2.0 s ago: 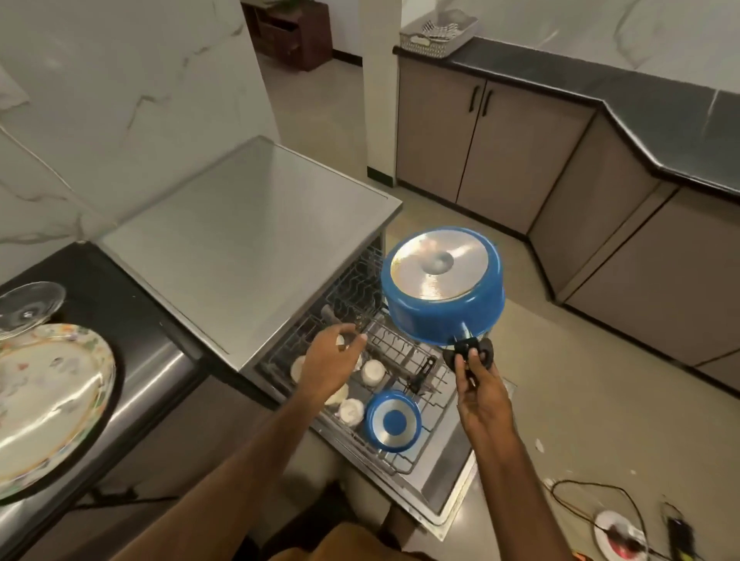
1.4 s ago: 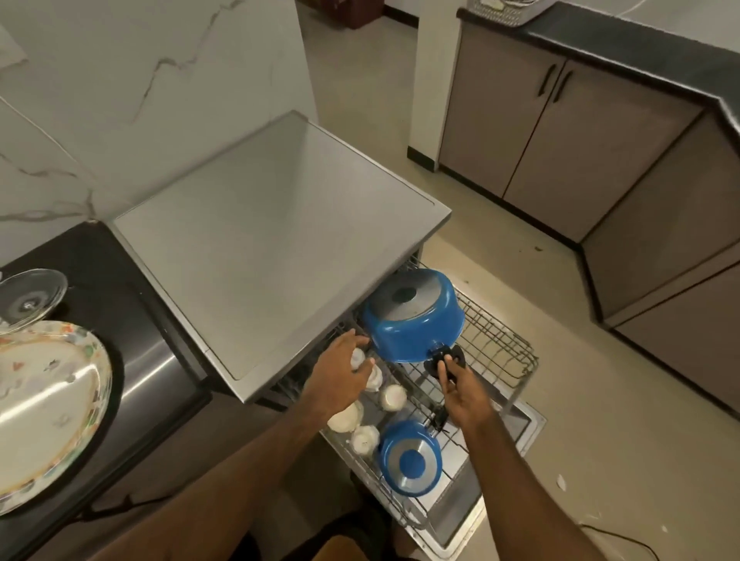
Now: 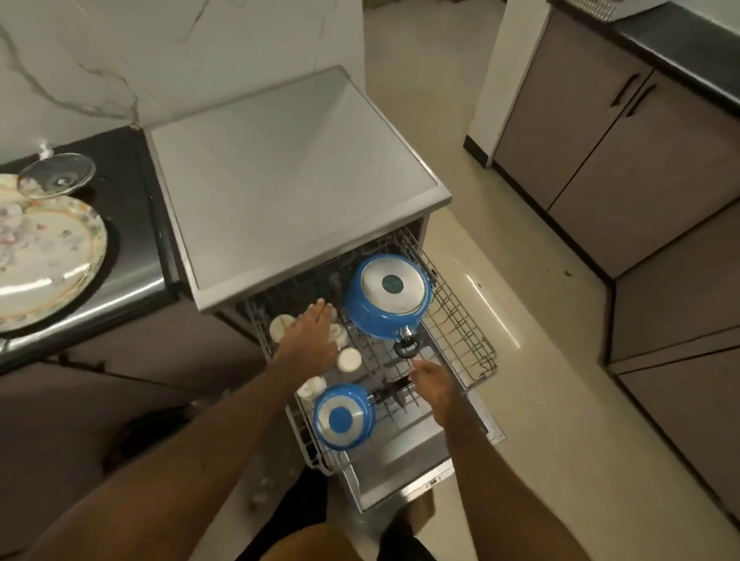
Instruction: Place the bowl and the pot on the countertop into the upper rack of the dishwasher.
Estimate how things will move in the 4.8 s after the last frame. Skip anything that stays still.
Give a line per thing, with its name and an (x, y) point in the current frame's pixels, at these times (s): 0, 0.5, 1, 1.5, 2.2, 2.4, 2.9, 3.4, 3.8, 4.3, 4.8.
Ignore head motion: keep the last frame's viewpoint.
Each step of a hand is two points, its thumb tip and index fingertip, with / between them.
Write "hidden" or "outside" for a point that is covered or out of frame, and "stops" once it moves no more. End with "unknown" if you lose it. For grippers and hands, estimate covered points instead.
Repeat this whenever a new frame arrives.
upper dishwasher wire rack: (372, 347) (372, 347) (372, 347) (377, 349) (347, 296) (337, 279) (334, 274) stops
lower dishwasher wire rack: hidden hidden hidden hidden hidden hidden (345, 299) (337, 310) (336, 309) (357, 328) (369, 352)
left hand: (336, 345)/(328, 306) (360, 446)/(344, 403) (386, 491)/(381, 436) (410, 507)/(389, 449) (348, 409)/(343, 364) (331, 369)/(327, 327) (344, 337)/(340, 305) (345, 330)/(335, 307) (343, 332)/(338, 305) (373, 389)/(369, 360) (396, 436)/(390, 402)
right hand: (414, 375)/(408, 374) (444, 422)/(432, 401) (448, 451)/(428, 406) (466, 457)/(432, 417) (416, 371)/(386, 338) (394, 334)/(364, 303) (376, 304)/(345, 277) (372, 308)/(345, 277) (373, 308)/(344, 276) (404, 375)/(387, 341) (429, 431)/(412, 396)

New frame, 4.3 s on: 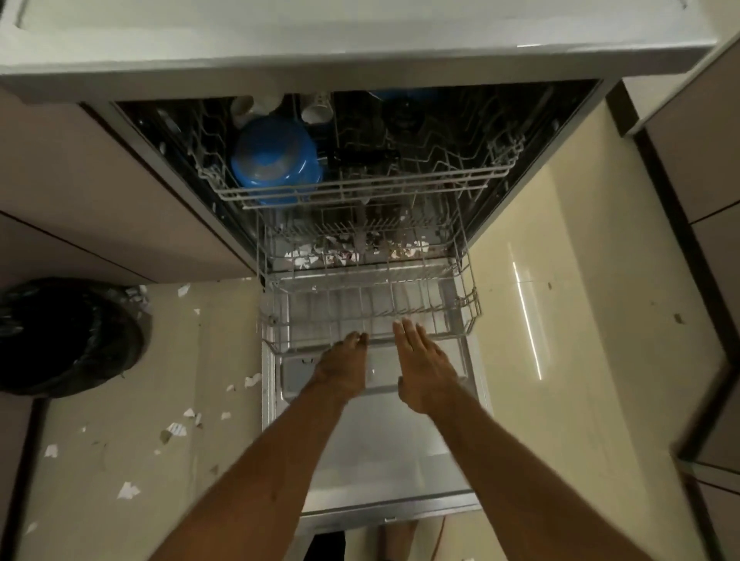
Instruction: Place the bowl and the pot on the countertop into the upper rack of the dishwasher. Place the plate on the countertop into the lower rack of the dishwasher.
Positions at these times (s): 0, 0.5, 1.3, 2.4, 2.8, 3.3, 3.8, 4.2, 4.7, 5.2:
lower dishwasher wire rack: (368, 278) (371, 315) (387, 303) stops
left hand: (352, 374)/(364, 330) (358, 459)/(370, 404) (370, 526)/(367, 448) outside unknown
right hand: (408, 377)/(403, 315) (411, 473)/(406, 411) (414, 499)/(416, 434) outside/(37, 534) outside outside outside outside outside outside

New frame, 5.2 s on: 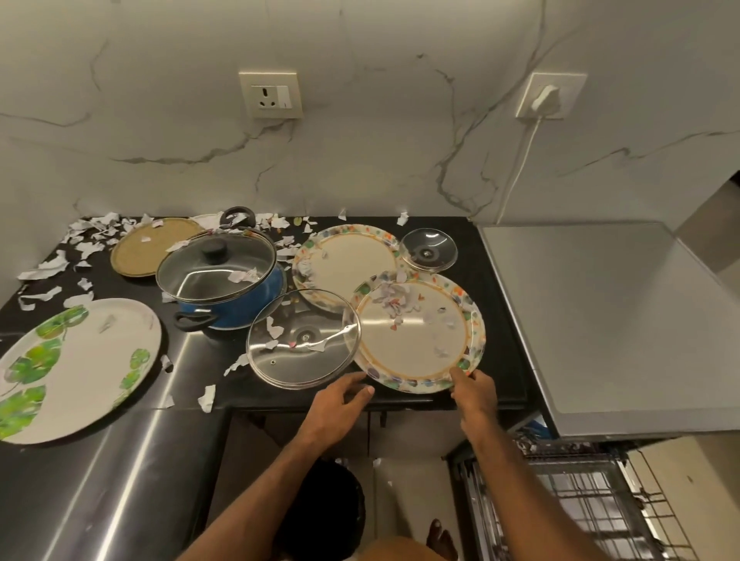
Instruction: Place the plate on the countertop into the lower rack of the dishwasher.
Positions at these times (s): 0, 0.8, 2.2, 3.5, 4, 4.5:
cream plate with colorful patterned rim: (416, 331) (442, 338) (405, 335) (694, 435) outside outside
left hand: (372, 391)/(367, 375) (522, 386)/(514, 357) (374, 279)/(353, 262) (675, 363)/(656, 368) outside outside
right hand: (451, 371)/(453, 371) (507, 364)/(499, 361) (479, 353)/(469, 347) outside outside outside

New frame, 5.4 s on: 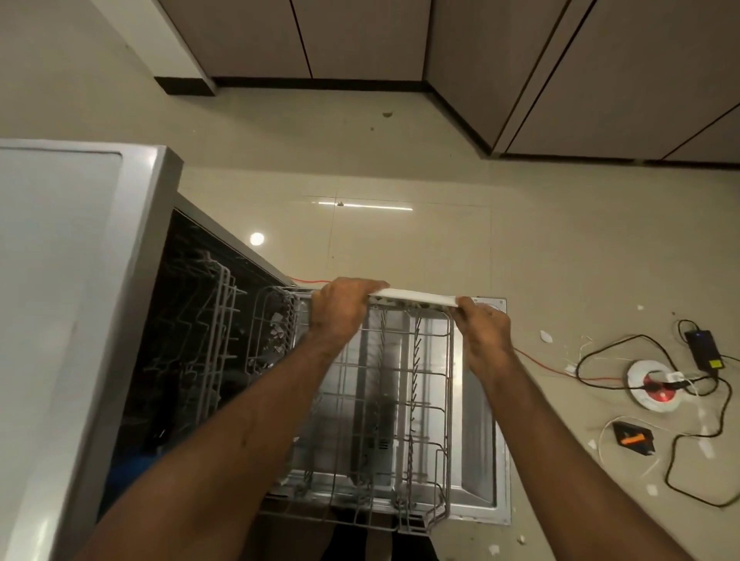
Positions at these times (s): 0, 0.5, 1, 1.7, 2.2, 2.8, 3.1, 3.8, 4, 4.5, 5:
cream plate with colorful patterned rim: (413, 301) (417, 296) (400, 305) (393, 298) (393, 298) (393, 298) hidden hidden hidden hidden hidden
left hand: (363, 294)/(381, 274) (369, 289)/(385, 268) (351, 309)/(364, 290) (357, 344)/(366, 291) (242, 510)/(205, 413) unknown
right hand: (454, 301)/(466, 304) (459, 289)/(469, 295) (437, 302)/(440, 302) (430, 326)/(448, 293) (238, 533)/(235, 405) unknown

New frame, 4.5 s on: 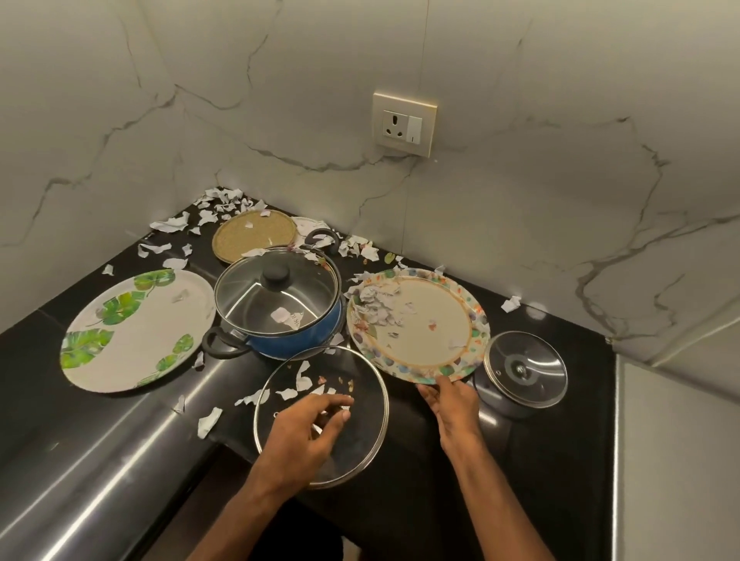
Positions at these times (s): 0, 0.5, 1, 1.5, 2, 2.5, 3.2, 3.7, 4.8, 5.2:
cream plate with colorful patterned rim: (417, 325) (407, 317) (393, 323) (391, 343) (331, 328) (334, 328) (339, 341) (348, 389) outside outside
left hand: (344, 413)/(350, 396) (363, 361)/(349, 348) (337, 333)/(352, 336) (305, 337)/(339, 346) (270, 338)/(295, 339) (273, 347)/(296, 353) (248, 354)/(276, 348) (242, 396)/(258, 392) outside outside
right hand: (435, 377)/(435, 370) (427, 371)/(426, 365) (428, 382)/(416, 409) (325, 338)/(329, 298) (389, 293)/(404, 279) (379, 336)/(401, 308) (423, 316)/(441, 304) (443, 417)/(451, 399) unknown

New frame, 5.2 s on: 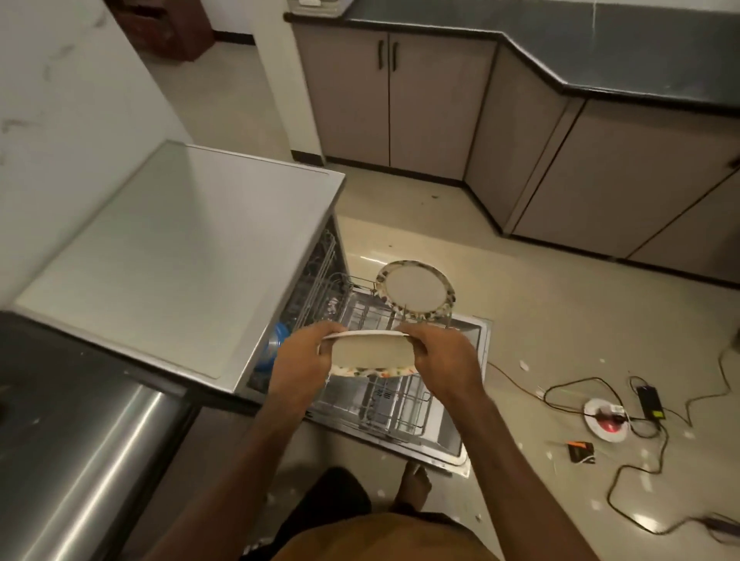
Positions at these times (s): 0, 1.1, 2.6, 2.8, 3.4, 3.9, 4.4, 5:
cream plate with colorful patterned rim: (372, 353) (409, 294) (416, 296) (417, 287) (417, 290) (417, 290) (417, 290) hidden
left hand: (334, 339)/(344, 325) (386, 278)/(389, 280) (399, 279)/(397, 280) (404, 275)/(402, 276) (410, 267)/(410, 259) (309, 299)/(300, 279) (82, 495)/(41, 483) outside
right hand: (414, 339)/(399, 322) (441, 299)/(441, 301) (440, 289)/(444, 290) (437, 284)/(440, 283) (413, 257)/(422, 246) (303, 284)/(301, 257) (67, 472)/(47, 434) outside

